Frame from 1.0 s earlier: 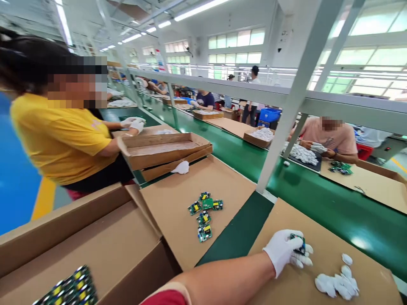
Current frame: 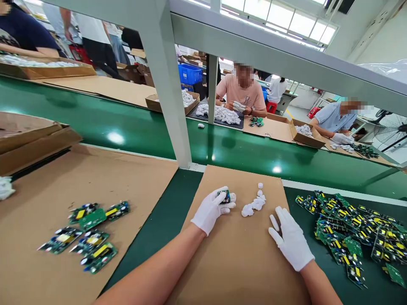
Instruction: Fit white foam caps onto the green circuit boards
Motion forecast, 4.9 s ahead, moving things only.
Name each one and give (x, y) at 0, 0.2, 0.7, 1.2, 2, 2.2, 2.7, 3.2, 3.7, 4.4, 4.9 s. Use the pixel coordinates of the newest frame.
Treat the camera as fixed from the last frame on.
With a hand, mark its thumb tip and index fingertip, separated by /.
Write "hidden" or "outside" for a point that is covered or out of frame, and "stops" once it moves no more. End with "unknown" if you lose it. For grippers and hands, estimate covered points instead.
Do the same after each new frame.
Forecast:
green circuit board: (225, 197) (228, 201) (229, 200) (234, 207) (230, 204) (236, 209) (237, 209) (237, 208) (240, 207) (240, 209) (238, 210)
white foam cap: hidden hidden (236, 204) (239, 206) (240, 207) (239, 209) (236, 213) hidden hidden hidden hidden
left hand: (228, 192)/(228, 188) (230, 195)/(232, 192) (240, 207)/(244, 203) (245, 215)/(248, 206) (245, 210)/(246, 215) (246, 211)/(250, 213) (243, 210)/(246, 219) (247, 213)/(251, 216) (248, 214)/(253, 219) (247, 211)/(248, 219) (248, 215)/(249, 219)
right hand: (272, 227)/(273, 213) (272, 219)/(268, 213) (248, 215)/(245, 209) (246, 216)/(242, 211) (247, 220)/(247, 205) (244, 218)/(249, 200) (241, 222)/(244, 202) (240, 221)/(237, 214) (244, 215)/(240, 202) (239, 220)/(239, 201) (244, 213)/(238, 205)

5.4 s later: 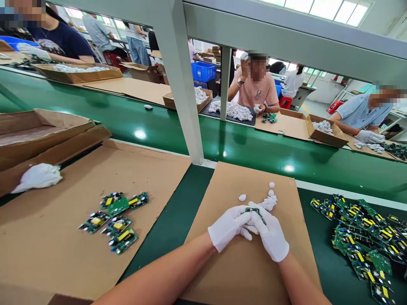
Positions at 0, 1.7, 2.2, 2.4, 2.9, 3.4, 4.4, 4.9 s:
green circuit board: (253, 211) (252, 160) (224, 161) stops
white foam cap: hidden (254, 159) (223, 158) stops
clump of white foam caps: (270, 201) (267, 210) (278, 209) (275, 208) (283, 207) (276, 203) (266, 212) (272, 210)
left hand: (255, 212)/(260, 218) (246, 160)/(243, 154) (280, 214)/(280, 203) (284, 211)/(280, 202) (295, 213)/(291, 205) (286, 206)/(284, 195) (278, 199)/(274, 185) (280, 196)/(279, 192)
right hand: (253, 214)/(248, 202) (275, 216)/(270, 199) (272, 215)/(271, 206) (278, 209)/(278, 203) (288, 200)/(284, 198) (293, 197)/(287, 194) (299, 195)/(293, 192) (303, 196)/(294, 190)

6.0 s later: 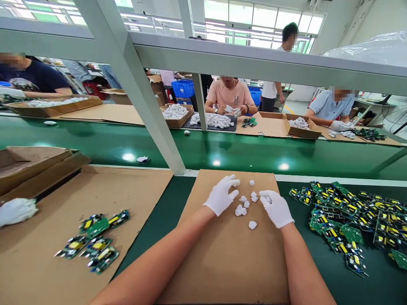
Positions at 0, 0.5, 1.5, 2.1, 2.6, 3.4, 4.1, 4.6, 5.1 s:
green circuit board: (119, 218) (119, 218) (106, 216) (224, 219) (227, 219) (224, 223) (218, 206) stops
white foam cap: (252, 225) (253, 221) (243, 199) hidden hidden (261, 221) (219, 205) stops
left hand: (235, 193)/(241, 184) (225, 208)/(232, 198) (121, 217)/(124, 206) (227, 228)/(235, 219) (228, 225)/(235, 220) (227, 235)/(234, 215) (223, 211)/(231, 205) (225, 215)/(229, 207) (225, 209)/(231, 206)
right hand: (261, 198)/(258, 196) (254, 226)/(253, 221) (254, 199)/(253, 190) (261, 221)/(255, 213) (254, 238)/(253, 216) (264, 228)/(267, 207) (233, 209)/(234, 205) (234, 216)/(231, 211) (232, 214)/(230, 201)

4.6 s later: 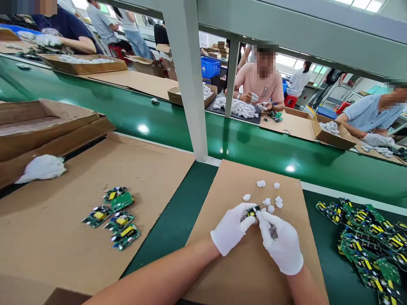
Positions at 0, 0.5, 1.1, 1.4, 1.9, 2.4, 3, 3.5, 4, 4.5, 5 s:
green circuit board: (252, 213) (253, 211) (255, 215) (257, 214) (254, 215) (255, 215) stops
white foam cap: (258, 213) (260, 214) hidden hidden hidden hidden (261, 220) hidden hidden hidden (258, 221)
left hand: (255, 219)/(259, 210) (260, 215)/(263, 211) (264, 220)/(265, 216) (263, 216)/(269, 219) (263, 219)/(266, 223) (264, 221)/(267, 224) (264, 219)/(271, 219) (264, 219)/(266, 223) (263, 220)/(263, 221) (265, 217)/(268, 222) (258, 210)/(265, 219)
right hand: (263, 222)/(259, 214) (262, 219)/(261, 204) (259, 221)/(264, 199) (259, 220)/(258, 203) (254, 225)/(248, 218) (256, 223)/(255, 204) (267, 214)/(257, 202) (257, 221)/(257, 203) (258, 217)/(252, 207) (262, 216)/(252, 208) (263, 214)/(254, 204)

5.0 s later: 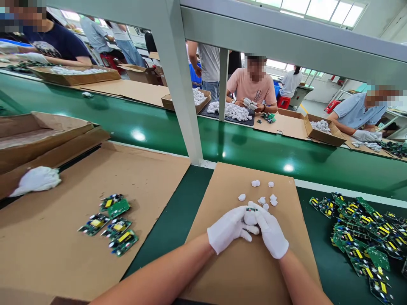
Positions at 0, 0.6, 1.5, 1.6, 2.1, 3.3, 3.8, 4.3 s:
green circuit board: (251, 212) (254, 212) (241, 160) (239, 159) (148, 152) stops
brown cardboard sheet: (93, 217) (93, 217) (93, 217) (93, 217) (93, 217) (93, 217) (64, 217) (14, 218)
white foam cap: (251, 218) hidden hidden hidden (146, 149) stops
left hand: (250, 208)/(258, 216) (256, 217)/(258, 214) (245, 161)/(241, 155) (239, 162)/(237, 154) (189, 195)/(194, 183) (10, 240)/outside unknown
right hand: (256, 211)/(247, 203) (253, 217)/(250, 200) (267, 214)/(261, 199) (269, 215)/(260, 202) (273, 207)/(267, 198) (279, 209)/(274, 201) unknown

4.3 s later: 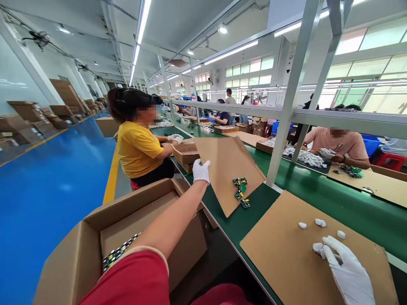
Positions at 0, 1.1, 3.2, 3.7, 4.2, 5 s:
bunch of green circuit boards: hidden hidden outside outside (296, 216) (253, 189)
right hand: (324, 247)/(324, 240) (311, 249)/(309, 241) outside outside (298, 207)/(300, 216) (254, 179)/(255, 188)

